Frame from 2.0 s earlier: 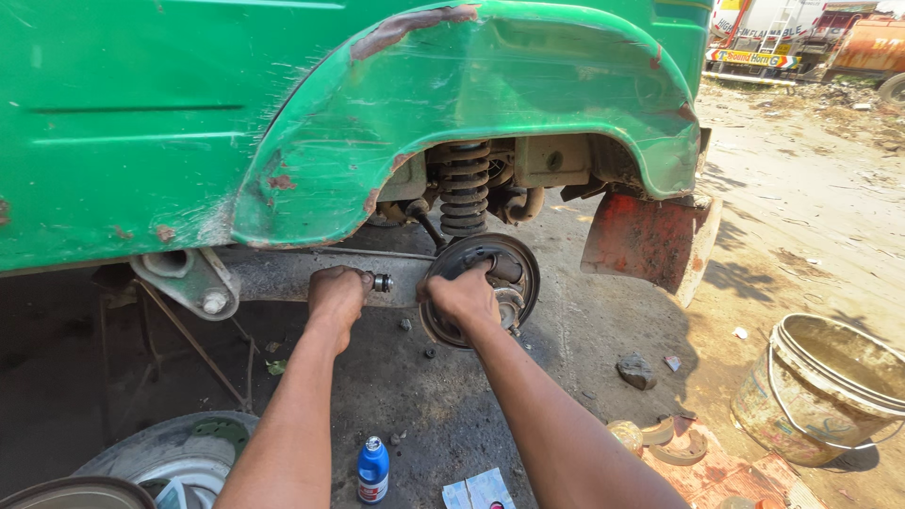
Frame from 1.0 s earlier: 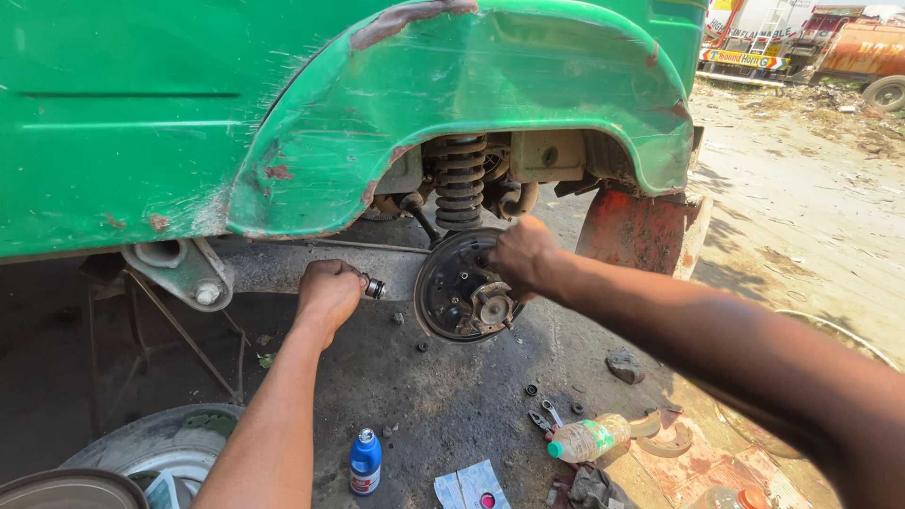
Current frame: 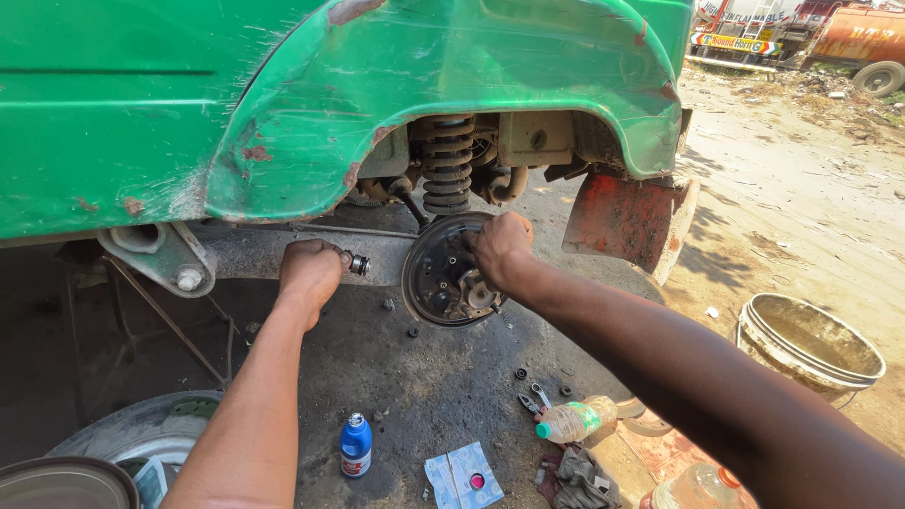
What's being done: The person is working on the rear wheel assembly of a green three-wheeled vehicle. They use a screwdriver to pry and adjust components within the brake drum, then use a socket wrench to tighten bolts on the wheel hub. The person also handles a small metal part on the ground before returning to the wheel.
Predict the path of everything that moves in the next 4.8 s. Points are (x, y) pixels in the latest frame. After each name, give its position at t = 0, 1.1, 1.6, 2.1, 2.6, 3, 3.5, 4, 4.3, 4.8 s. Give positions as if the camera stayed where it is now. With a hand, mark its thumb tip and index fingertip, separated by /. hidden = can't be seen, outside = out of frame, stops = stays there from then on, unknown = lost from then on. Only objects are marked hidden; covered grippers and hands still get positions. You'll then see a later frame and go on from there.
small metal brake piston with black rubber seals: (356, 264) (361, 278) (380, 259) (380, 259) (387, 248) (394, 246) (444, 229) (462, 232) (468, 238) (468, 238)
left hand: (343, 260)/(340, 270) (350, 271)/(344, 277) (372, 252)/(365, 259) (369, 252)/(364, 259) (378, 245)/(375, 251) (386, 241)/(384, 247) (436, 222)/(430, 232) (455, 228)/(447, 233) (460, 233)/(453, 237) (460, 234)/(453, 235)
right hand: (493, 276)/(481, 240) (474, 285)/(492, 271) (475, 223)/(441, 195) (458, 236)/(436, 225) (462, 244)/(472, 242) (474, 243)/(470, 233) (489, 242)/(484, 198) (507, 259)/(493, 190) (502, 260)/(494, 192) (504, 267)/(497, 206)

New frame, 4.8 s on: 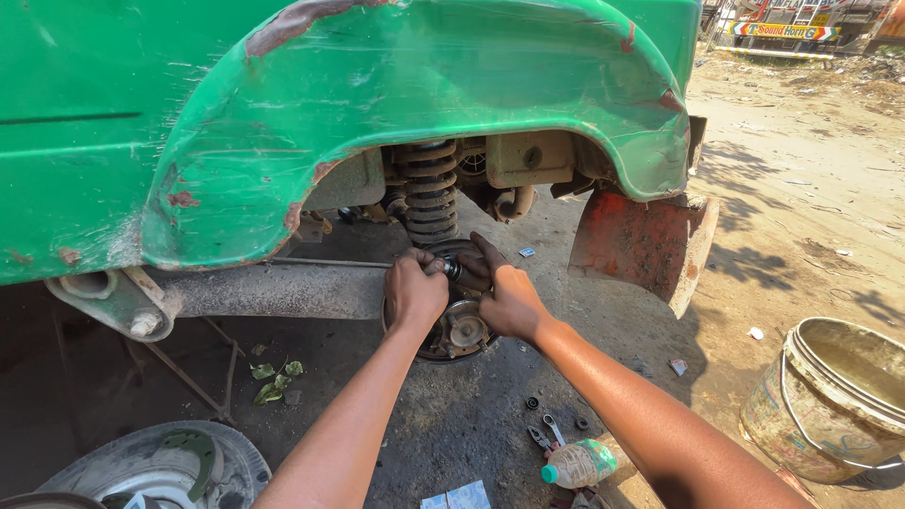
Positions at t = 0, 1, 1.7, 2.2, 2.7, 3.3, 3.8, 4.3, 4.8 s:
left hand: (438, 263)/(432, 264) (449, 270)/(442, 259) (443, 273)/(441, 265) (446, 267)/(443, 264) (446, 258)/(445, 259) (447, 264)/(443, 267) (436, 278)/(419, 249) (464, 286)/(426, 287) (458, 269)/(425, 275)
right hand: (486, 299)/(477, 232) (481, 291)/(478, 242) (485, 285)/(513, 255) (483, 281)/(507, 255) (483, 287)/(510, 260) (477, 280)/(505, 259) (442, 253)/(507, 241) (436, 262)/(504, 236) (431, 258)/(510, 231)

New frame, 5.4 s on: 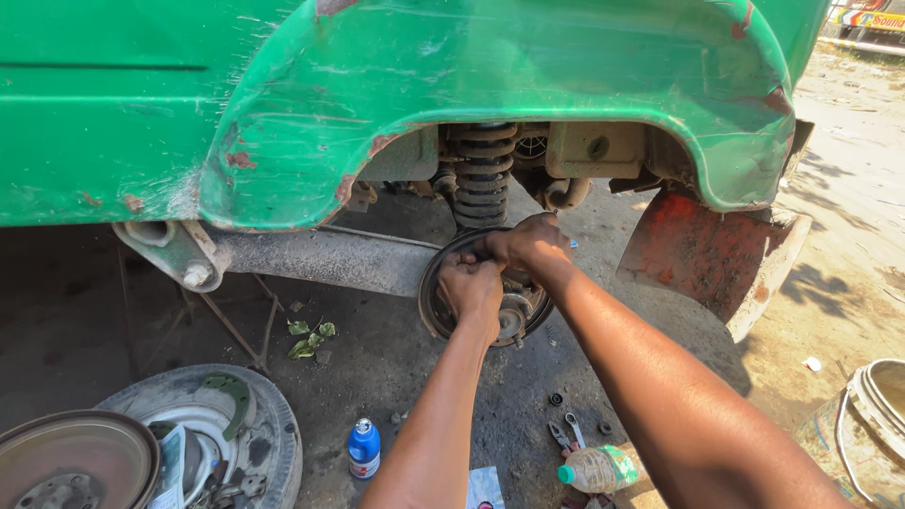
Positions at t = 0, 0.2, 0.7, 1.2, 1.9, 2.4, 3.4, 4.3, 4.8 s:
green-handled screwdriver: hidden hidden outside outside outside outside (382, 236) (412, 225) (423, 226)
left hand: (497, 263)/(482, 263) (498, 258)/(480, 261) (505, 251)/(481, 263) (508, 255)/(483, 267) (502, 266)/(488, 267) (506, 260)/(481, 272) (499, 249)/(488, 253) (510, 255)/(482, 260) (514, 251)/(484, 261)
right hand: (471, 244)/(549, 234) (474, 245)/(556, 225) (554, 352)/(572, 368) (503, 505)/(512, 488) outside outside/(497, 501) (372, 263)/(407, 254) (392, 225)/(391, 209) (386, 199)/(392, 200)

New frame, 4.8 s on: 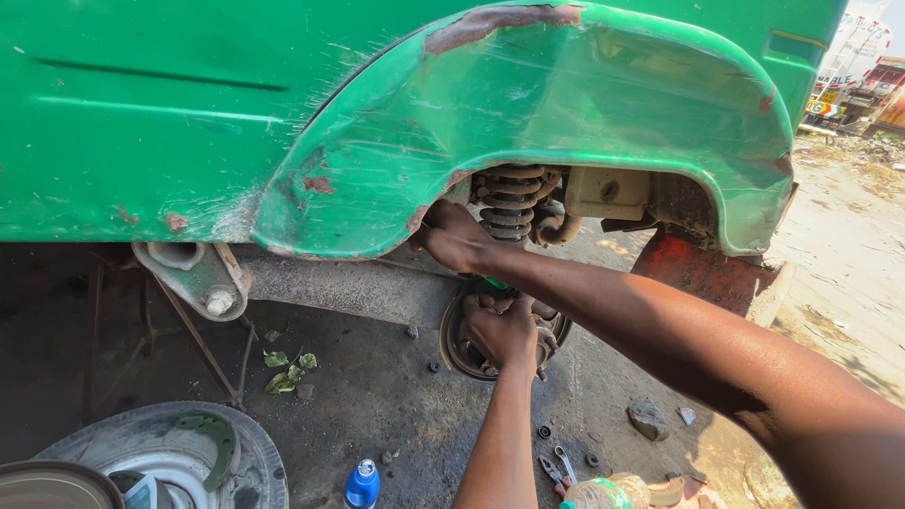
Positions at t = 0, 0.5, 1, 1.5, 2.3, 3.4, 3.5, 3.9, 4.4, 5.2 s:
green-handled screwdriver: (467, 266) (448, 260) (438, 261) (436, 259) hidden hidden (447, 254) (447, 256) (446, 258) (594, 278)
left hand: (532, 290)/(501, 298) (519, 288)/(503, 296) (513, 292)/(497, 300) (521, 290)/(501, 303) (534, 292)/(505, 306) (513, 284)/(499, 305) (513, 286)/(497, 305) (521, 293)/(498, 306) (522, 284)/(502, 300) (518, 306)/(516, 284)
right hand: (410, 234)/(411, 234) (408, 238)/(403, 222) (396, 233)/(379, 217) (403, 246)/(411, 237) (407, 253)/(374, 227) (431, 248)/(423, 250) (444, 261)/(443, 265) (439, 242)/(438, 242) (447, 266)/(450, 268) (547, 262)/(567, 268)

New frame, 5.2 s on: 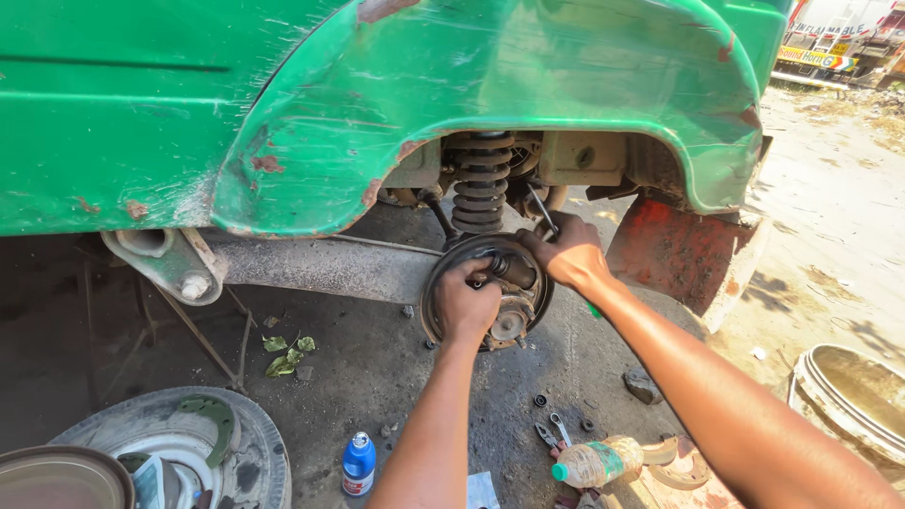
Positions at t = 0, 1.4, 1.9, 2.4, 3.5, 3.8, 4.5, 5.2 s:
small metal brake piston with black rubber seals: (498, 264) (486, 283) (490, 281) (495, 276) stops
green-handled screwdriver: (561, 249) (546, 274) (545, 271) (543, 274) (535, 279) (534, 276) (527, 277) (537, 276)
left hand: (493, 282)/(490, 260) (496, 298)/(490, 259) (501, 303)/(494, 266) (502, 299)/(495, 256) (502, 295)/(489, 259) (503, 296)/(491, 259) (500, 298)/(491, 262) (499, 309)/(495, 260)
right hand: (518, 236)/(540, 241) (494, 259)/(540, 280) (493, 260)/(537, 285) (496, 269)/(530, 281) (493, 278)/(526, 294) (496, 275)/(526, 291) (496, 279)/(530, 285) (507, 287)/(519, 272)

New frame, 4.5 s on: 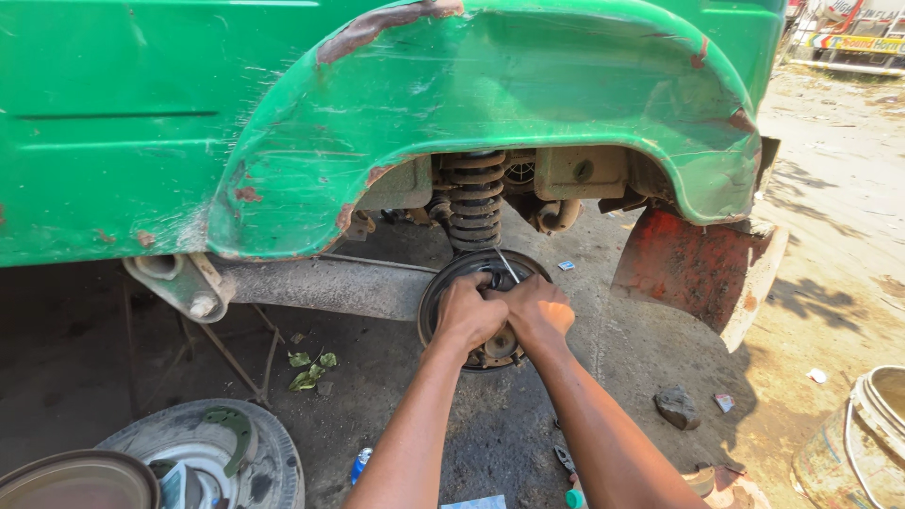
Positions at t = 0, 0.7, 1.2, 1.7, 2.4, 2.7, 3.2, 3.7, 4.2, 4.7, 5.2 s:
green-handled screwdriver: (523, 290) (533, 288) (532, 292) (545, 294) (506, 261) (536, 285) (542, 293) (544, 288) (545, 289) (557, 296) (535, 287)
left hand: (490, 311)/(486, 275) (488, 322)/(489, 273) (488, 316)/(488, 278) (486, 306)/(492, 280) (485, 309)/(491, 294) (489, 303)/(488, 284) (493, 296)/(490, 283) (498, 296)/(495, 282) (499, 292)/(495, 278) (502, 298)/(491, 286) (495, 300)/(489, 280)
right hand: (490, 292)/(528, 297) (502, 300)/(516, 284) (490, 294)/(533, 306) (494, 297)/(539, 304) (468, 270)/(517, 273) (482, 295)/(543, 286) (491, 283)/(521, 269) (492, 280)/(527, 286) (496, 277)/(528, 283) (514, 271)/(536, 291) (493, 284)/(524, 269)

